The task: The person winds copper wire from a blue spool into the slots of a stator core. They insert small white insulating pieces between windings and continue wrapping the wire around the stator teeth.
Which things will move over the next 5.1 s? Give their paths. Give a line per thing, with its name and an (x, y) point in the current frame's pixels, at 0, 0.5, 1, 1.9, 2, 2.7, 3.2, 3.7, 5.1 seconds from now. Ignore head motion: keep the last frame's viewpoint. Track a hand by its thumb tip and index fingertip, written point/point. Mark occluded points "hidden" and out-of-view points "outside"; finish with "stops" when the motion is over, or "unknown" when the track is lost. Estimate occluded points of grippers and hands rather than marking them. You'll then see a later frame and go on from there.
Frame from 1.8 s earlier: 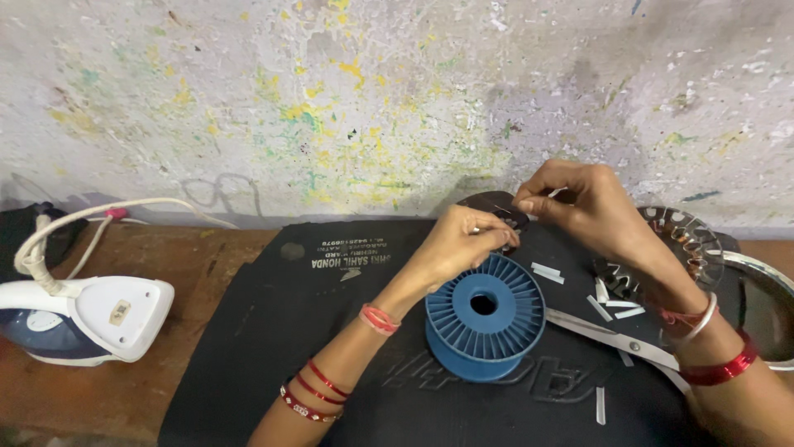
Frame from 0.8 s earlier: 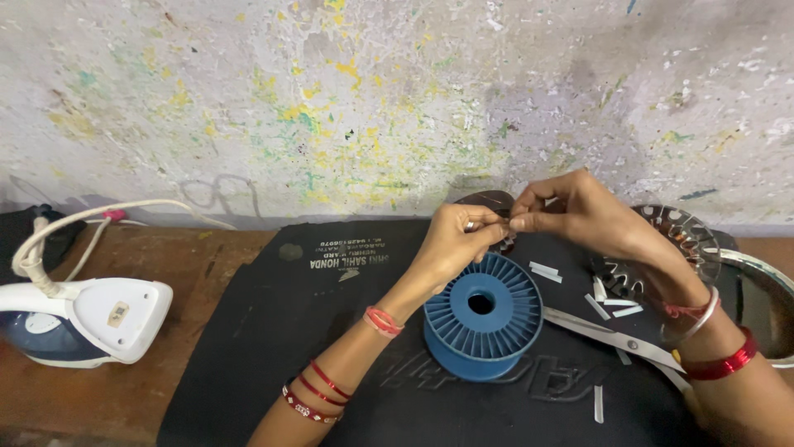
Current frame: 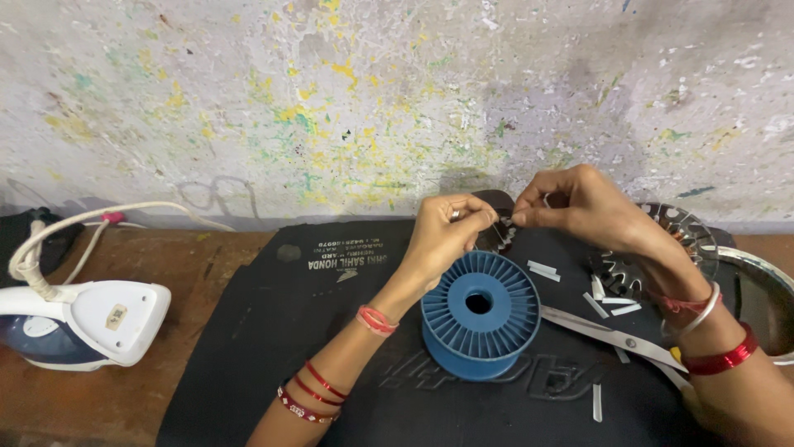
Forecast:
left hand: (491, 214)/(495, 218) (497, 218)/(502, 218) (493, 217)/(496, 216) (489, 211)/(492, 214) (489, 211)/(493, 214) (487, 213)/(493, 216) (493, 219)/(495, 223) (483, 229)/(482, 224) (481, 223)/(480, 220)
right hand: (521, 220)/(518, 216) (521, 196)/(515, 200) (510, 204)/(511, 200) (511, 226)/(505, 216) (505, 229)/(502, 219) (503, 223)/(502, 216) (501, 226)/(500, 212) (508, 221)/(501, 212) (505, 229)/(501, 220)

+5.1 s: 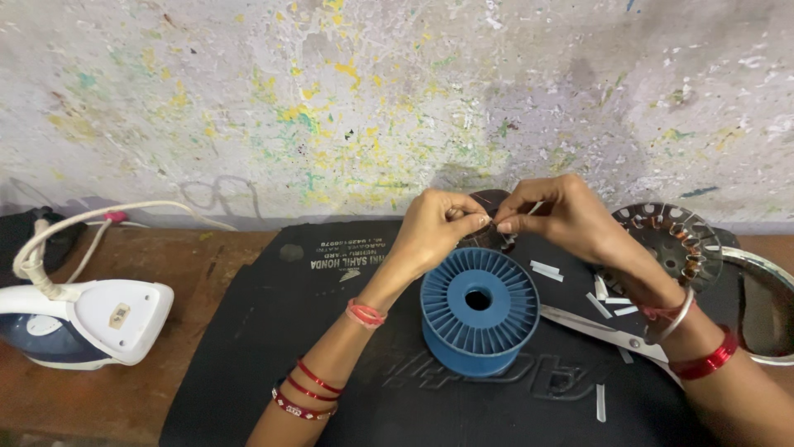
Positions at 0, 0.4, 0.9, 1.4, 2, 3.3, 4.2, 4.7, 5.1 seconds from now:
blue wire spool: (479, 313) (479, 313) (479, 313) (479, 313) (479, 313) (479, 313) (479, 313) (467, 312) (496, 287)
thin copper wire strand: (494, 222) (492, 223) (493, 224) (495, 223) (491, 220) (457, 214) (416, 235) hidden hidden
left hand: (481, 221)/(480, 219) (471, 211)/(475, 218) (485, 224)/(486, 227) (486, 223)/(487, 233) (462, 202)/(463, 209) (361, 135)/(367, 138) (313, 149)/(293, 121) (403, 180)/(404, 148) (510, 258)/(515, 207)
right hand: (506, 228)/(501, 219) (511, 235)/(504, 230) (507, 226)/(503, 221) (506, 226)/(502, 222) (514, 231)/(516, 236) (515, 252)/(507, 262) (515, 354)/(455, 284) (482, 353)/(437, 300) (510, 256)/(496, 232)

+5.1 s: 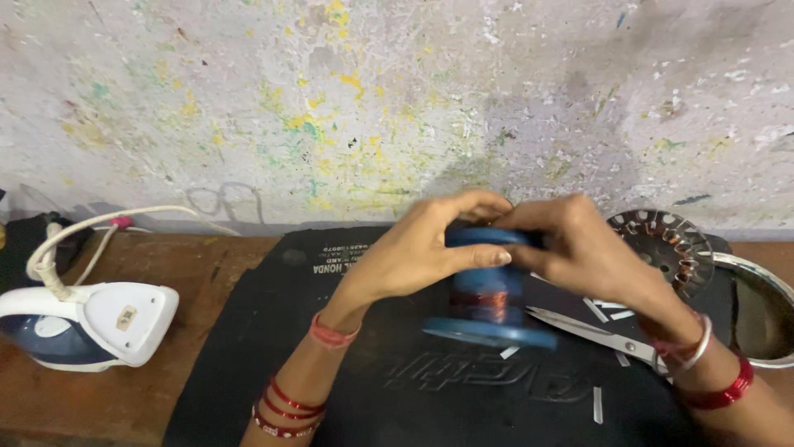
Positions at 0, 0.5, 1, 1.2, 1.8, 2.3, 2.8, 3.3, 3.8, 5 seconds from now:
blue wire spool: (490, 288) (557, 280) (427, 149) (399, 130) (347, 158) (428, 154) (409, 152) (444, 167) (457, 164) (413, 242)
left hand: (502, 258)/(507, 209) (494, 245)/(531, 202) (373, 179)/(386, 151) (401, 188)/(309, 115) (393, 179)/(338, 102) (331, 154)/(366, 139) (459, 194)/(396, 103) (350, 173)/(387, 155) (513, 225)/(467, 158) (462, 295)/(420, 177)
right hand: (503, 258)/(490, 235) (544, 199)/(527, 186) (482, 208)/(434, 227) (467, 237)/(457, 272) (538, 228)/(529, 227) (512, 189)/(507, 203) (526, 196)/(513, 218) (501, 214)/(488, 201) (490, 233)/(477, 205) (485, 281)/(466, 269)

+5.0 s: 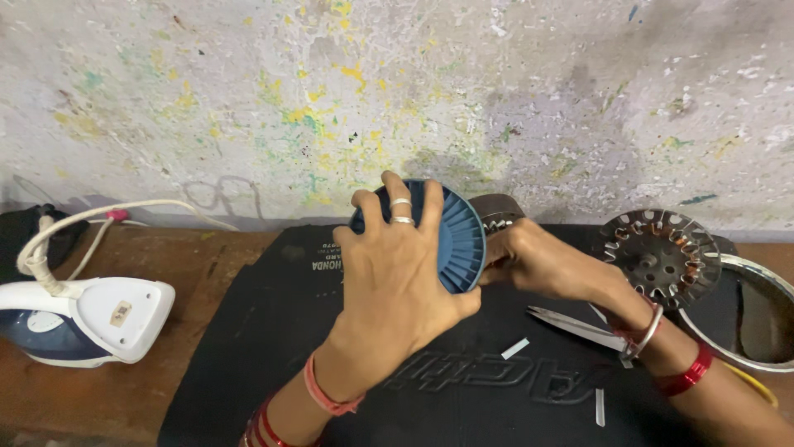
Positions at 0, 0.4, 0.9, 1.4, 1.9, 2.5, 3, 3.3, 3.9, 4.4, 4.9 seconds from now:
blue wire spool: (422, 241) (466, 322) (473, 316) (525, 321) (579, 325) stops
dark ring stator core with white slot liners: (494, 223) (494, 223) (494, 223) (479, 230) stops
thin copper wire strand: hidden hidden hidden hidden (507, 266) (495, 275) (512, 247) (518, 236) (522, 240) (530, 220) (530, 222)
left hand: (470, 296)/(429, 174) (515, 352)/(449, 256) (446, 254)/(422, 247) (455, 248)/(442, 198) (456, 269)/(465, 239) (470, 288)/(473, 264) (485, 260)/(490, 261) (505, 232)/(510, 224) (479, 262)/(491, 253) (490, 230)/(500, 226) (499, 207)/(525, 183)
right hand: (491, 281)/(472, 269) (506, 229)/(491, 217) (490, 281)/(504, 258) (515, 264)/(481, 262) (532, 251)/(526, 269) (521, 267)/(500, 279) (541, 245)/(523, 242) (543, 243)/(522, 240) (555, 236)/(543, 245) (563, 204)/(555, 208) (546, 221)/(537, 224)

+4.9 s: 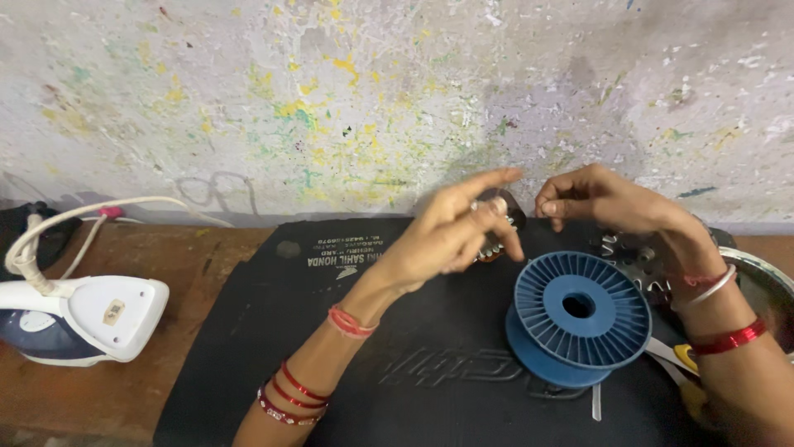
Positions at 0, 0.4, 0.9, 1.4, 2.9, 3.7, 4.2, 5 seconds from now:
blue wire spool: (577, 319) (577, 319) (584, 320) (578, 244) (559, 129) (519, 190) (387, 121) (432, 123)
left hand: (496, 202)/(523, 176) (517, 225)/(523, 230) (463, 182)/(460, 184) (494, 265)/(441, 101) (523, 247)/(512, 173) (474, 217)/(428, 123) (423, 167)/(313, 63) (445, 174)/(338, 58)
right hand: (545, 215)/(536, 217) (539, 230)/(535, 225) (554, 268)/(554, 269) (592, 177)/(563, 175) (636, 99)/(614, 98) (610, 135)/(532, 137) (465, 284)/(460, 310) (462, 254)/(434, 236)

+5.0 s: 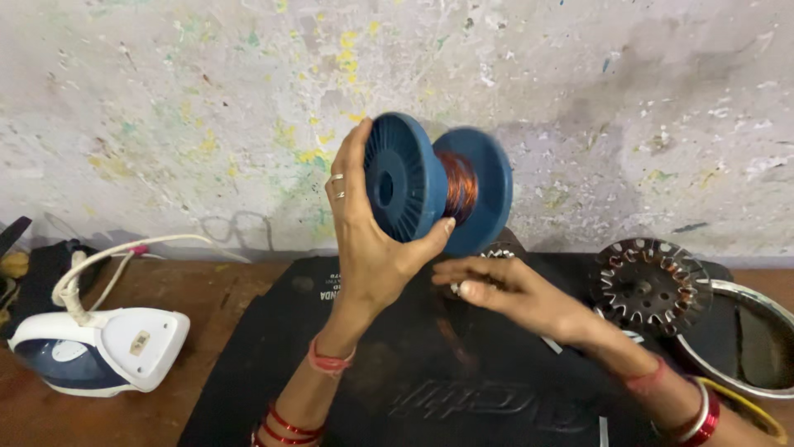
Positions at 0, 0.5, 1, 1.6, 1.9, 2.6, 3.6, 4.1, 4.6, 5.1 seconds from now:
blue wire spool: (437, 184) (368, 193) (443, 203) (447, 208) (413, 209) (460, 341) (559, 377) (554, 381) stops
dark ring stator core with white slot liners: (488, 257) (488, 257) (488, 257) (488, 257) (488, 257) (488, 257) (472, 266) stops
thin copper wire strand: hidden hidden hidden hidden hidden hidden (490, 308) (479, 294) (473, 289) (483, 284)
left hand: (448, 219)/(362, 127) (403, 228)/(359, 140) (413, 231)/(394, 171) (485, 252)/(438, 159) (468, 257)/(424, 167) (476, 364)/(442, 269) (447, 295)/(449, 240) (466, 300)/(456, 268) stops
right hand: (463, 289)/(439, 272) (494, 300)/(463, 301) (478, 265)/(470, 261) (481, 273)/(479, 261) (459, 292)/(453, 287) (488, 321)/(477, 309) (542, 320)/(512, 316) (496, 315)/(483, 312) (483, 295)/(477, 296) (500, 292)/(494, 285)

